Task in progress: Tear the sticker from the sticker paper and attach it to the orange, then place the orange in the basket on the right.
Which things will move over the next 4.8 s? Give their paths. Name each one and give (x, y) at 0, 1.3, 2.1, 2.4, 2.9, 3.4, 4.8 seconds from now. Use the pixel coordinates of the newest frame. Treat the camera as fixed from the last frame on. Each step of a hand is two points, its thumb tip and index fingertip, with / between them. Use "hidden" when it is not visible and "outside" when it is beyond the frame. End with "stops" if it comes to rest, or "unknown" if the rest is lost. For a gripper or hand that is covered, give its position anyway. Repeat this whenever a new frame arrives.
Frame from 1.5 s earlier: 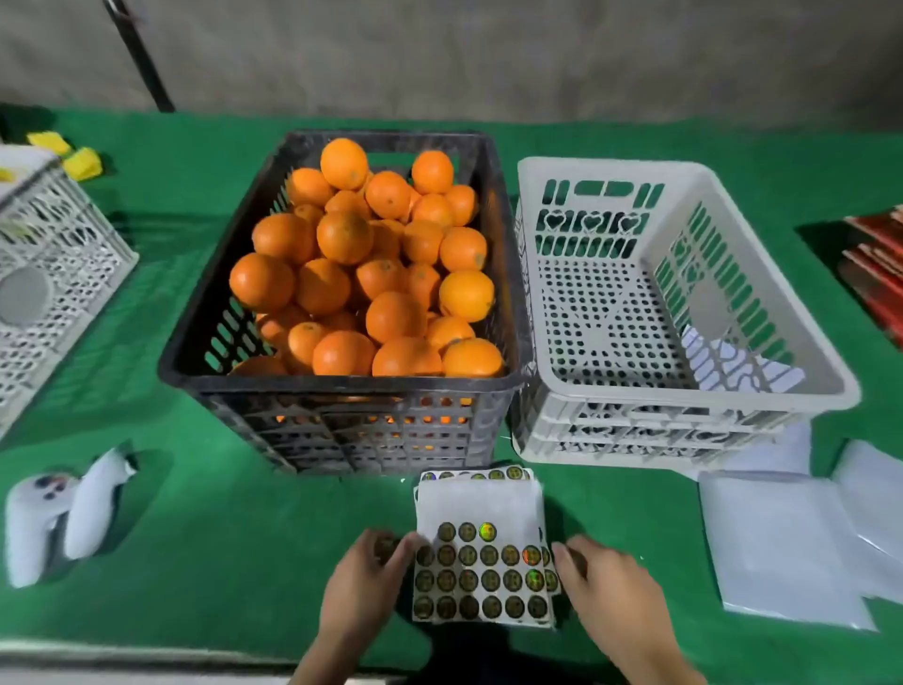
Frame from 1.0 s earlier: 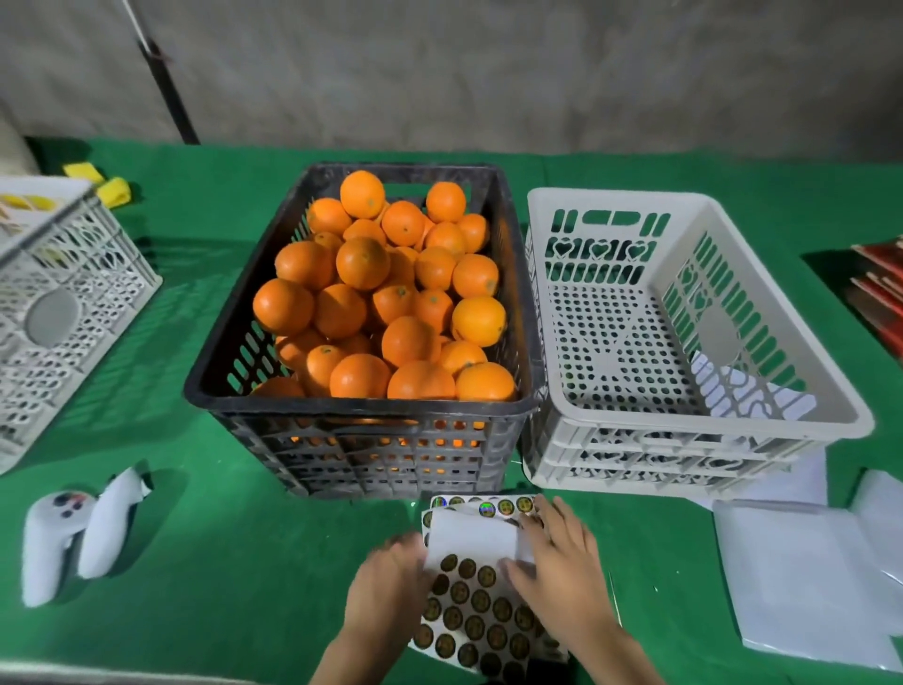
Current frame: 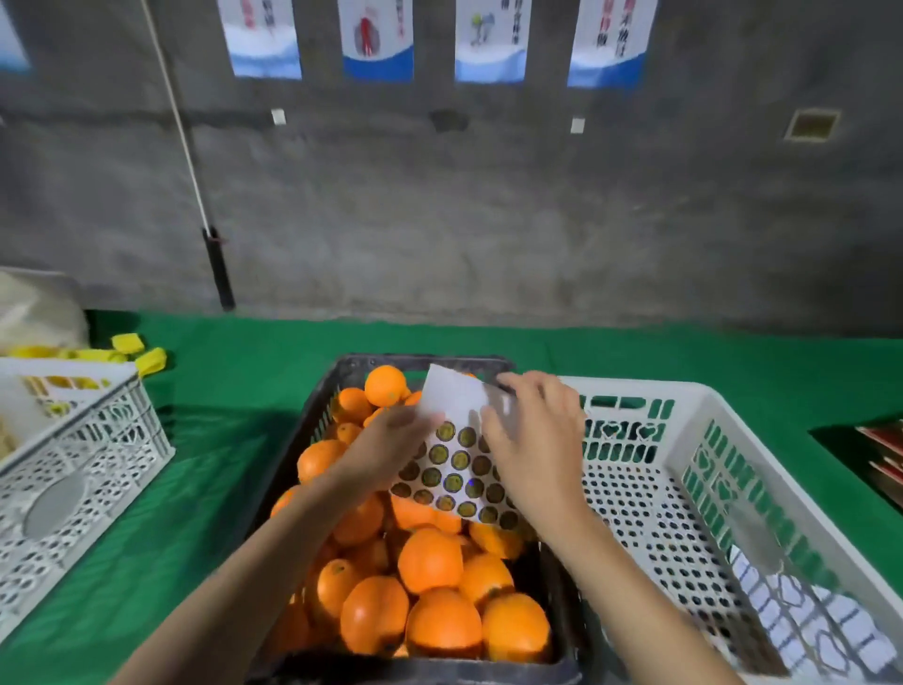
sticker sheet: (459, 445) (438, 441) (404, 399) (409, 399) (410, 397) (414, 409) (441, 426)
orange: (430, 561) (430, 561) (430, 561) (430, 561) (426, 560) (430, 515) (577, 536)
round holographic sticker: hidden (435, 441) (404, 545) (411, 549) (412, 552) (421, 504) (610, 524)
left hand: (438, 410)/(444, 435) (434, 425)/(447, 418) (376, 396)/(386, 387) (381, 398)/(388, 389) (382, 395)/(387, 388) (376, 392)/(389, 397) (415, 418)/(438, 418)
right hand: (484, 407)/(498, 381) (446, 442)/(447, 434) (413, 545)/(412, 543) (420, 551)/(421, 542) (410, 550)/(392, 519) (411, 516)/(415, 476) (437, 463)/(440, 437)

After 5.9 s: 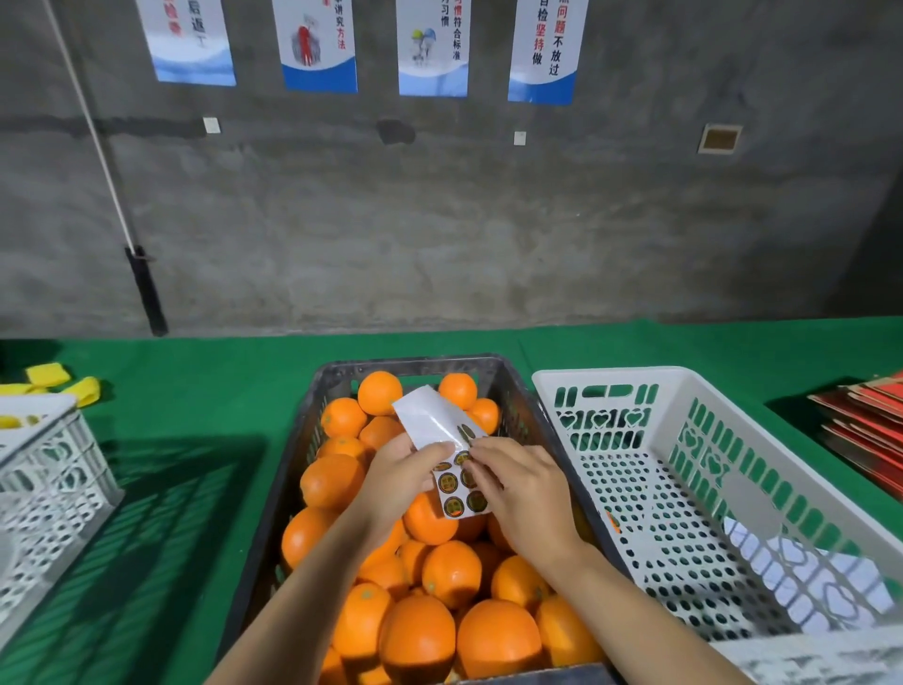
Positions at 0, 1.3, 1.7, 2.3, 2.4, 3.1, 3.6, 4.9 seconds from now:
sticker sheet: (446, 445) (388, 420) (395, 428) (397, 427) (396, 428) (401, 419) (434, 421) (423, 429)
orange: (430, 518) (430, 518) (430, 518) (429, 515) (428, 514) (590, 419) (730, 631) (730, 631)
round holographic sticker: (464, 459) (438, 498) (435, 508) (440, 506) (439, 507) hidden hidden hidden
left hand: (451, 442)/(454, 427) (358, 405)/(370, 415) (372, 410)/(380, 419) (373, 410)/(382, 421) (373, 410)/(382, 420) (373, 406)/(383, 421) (415, 417)/(429, 417) (394, 418)/(413, 433)
right hand: (474, 466)/(473, 448) (443, 497)/(440, 500) (446, 500)/(441, 504) (420, 542)/(443, 487) (423, 540)/(445, 488) (604, 416)/(561, 416) (446, 466)/(450, 446) (453, 463)/(454, 465)

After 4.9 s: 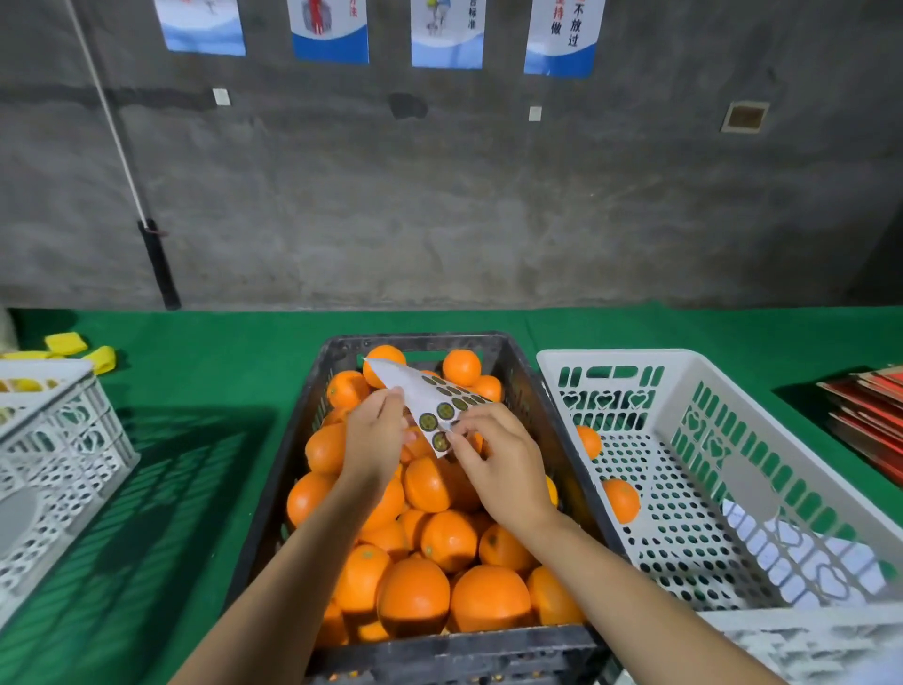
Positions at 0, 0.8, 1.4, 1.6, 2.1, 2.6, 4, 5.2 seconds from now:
sticker sheet: (425, 400) (375, 392) (381, 396) (360, 388) (439, 414) (433, 408) (390, 401) (400, 410)
orange: (430, 483) (424, 475) (427, 477) (446, 439) (609, 401) (666, 591) hidden hidden
round holographic sticker: hidden (434, 474) (432, 473) (454, 429) hidden hidden hidden hidden
left hand: (397, 389)/(415, 403) (351, 385)/(373, 398) (357, 386)/(376, 400) (339, 387)/(362, 398) (399, 393)/(420, 400) (409, 385)/(431, 396) (395, 388)/(398, 421) (410, 398)/(405, 428)
right hand: (453, 433)/(455, 435) (437, 467)/(454, 447) (412, 506)/(426, 443) (422, 446)/(450, 425) (605, 393)/(572, 392) (435, 445)/(442, 413) (442, 513)/(432, 511) (447, 552)/(449, 512)

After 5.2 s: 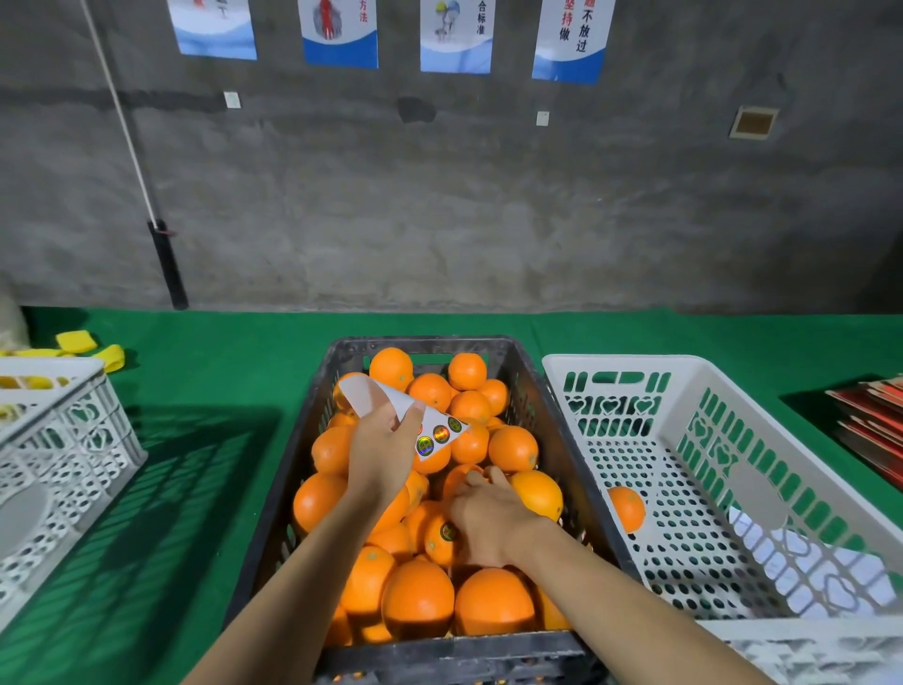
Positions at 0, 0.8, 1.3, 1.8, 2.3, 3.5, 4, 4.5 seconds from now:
sticker sheet: (406, 414) (392, 399) (430, 412) (423, 415) (406, 401) stops
orange: (446, 540) (618, 438) (642, 454) stops
orange: (468, 442) (468, 442) (468, 442) (468, 442) (468, 442) (468, 442) (427, 445) (423, 445)
round holographic sticker: (449, 531) (610, 439) hidden hidden hidden hidden hidden hidden
round holographic sticker: hidden hidden (447, 428) (456, 429) (459, 425) (426, 440) (429, 440) (435, 443)
left hand: (417, 402)/(411, 431) (398, 391)/(410, 413) (439, 400)/(445, 413) (439, 413)/(447, 425) (399, 397)/(411, 404) (407, 394)/(397, 433) (416, 400)/(421, 405) (404, 404)/(413, 408)
right hand: (452, 557)/(453, 516) (551, 381)/(523, 395) (452, 442)/(457, 419) (460, 436)/(458, 428) (470, 431)/(461, 427) (429, 440)/(446, 418) (431, 434)/(428, 421) (425, 455)/(430, 436)

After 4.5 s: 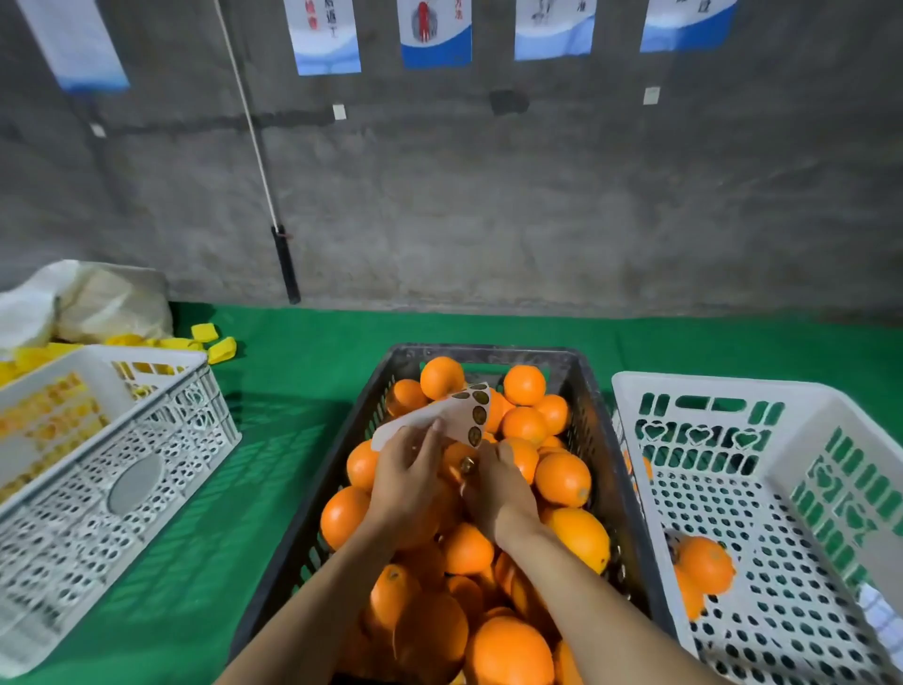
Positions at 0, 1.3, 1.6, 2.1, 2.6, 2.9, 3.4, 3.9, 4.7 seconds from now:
sticker sheet: (440, 418) (437, 425) (435, 428) (436, 436) (438, 441) (440, 410) (406, 412) stops
orange: (460, 463) (704, 564) stops
orange: hidden hidden hidden hidden (381, 547) (381, 547) (381, 547) (381, 547) (397, 524)
round holographic sticker: (467, 465) (774, 616) (774, 616) hidden hidden hidden hidden hidden hidden
round holographic sticker: hidden (469, 458) (465, 463) (479, 464) (459, 484) (447, 496) (428, 515) (409, 519) (415, 517)
left hand: (438, 421)/(447, 426) (440, 424)/(449, 421) (464, 436)/(458, 467) (463, 440)/(457, 460) (457, 437)/(456, 452) (410, 415)/(422, 402) (366, 425)/(384, 410) stops
right hand: (466, 472)/(475, 452) (452, 461)/(457, 436) (470, 453)/(473, 450) (481, 470)/(481, 451) (480, 474)/(478, 478) (518, 447)/(510, 451) (442, 507)/(427, 513) (414, 515)/(411, 509) (401, 549)/(417, 469)

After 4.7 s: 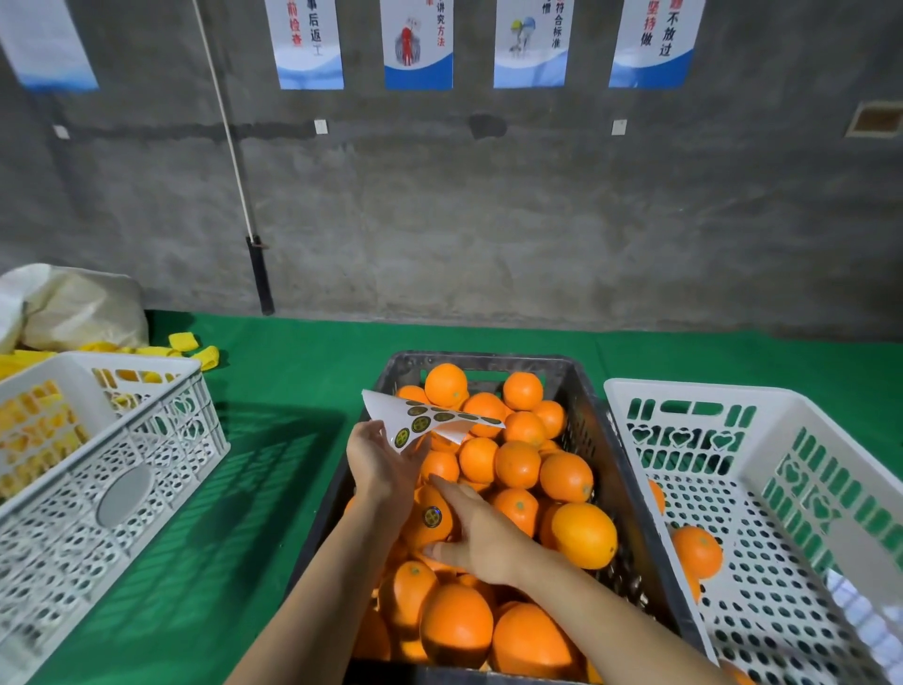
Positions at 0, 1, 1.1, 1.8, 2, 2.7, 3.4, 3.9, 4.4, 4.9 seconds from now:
sticker sheet: (420, 419) (462, 426) (467, 428) (437, 420) (437, 423) (417, 415) stops
orange: (427, 518) (757, 577) stops
round holographic sticker: hidden hidden hidden (491, 437) (488, 441) (486, 497) (485, 548) stops
left hand: (384, 425)/(398, 414) (435, 422)/(436, 426) (445, 422)/(450, 434) (479, 432)/(483, 444) (473, 433)/(476, 448) (434, 408)/(434, 428) (430, 408)/(435, 422) (431, 410)/(437, 418) (437, 411)/(439, 422) (437, 414)/(438, 433)
right hand: (421, 547)/(430, 471) (603, 402)/(576, 403) (533, 415)/(535, 399) (488, 442)/(488, 427) (487, 443)/(483, 433) (485, 484)/(481, 492) (490, 541)/(498, 546) (486, 543)/(474, 510) (501, 522)/(472, 522) (481, 589)/(491, 539)

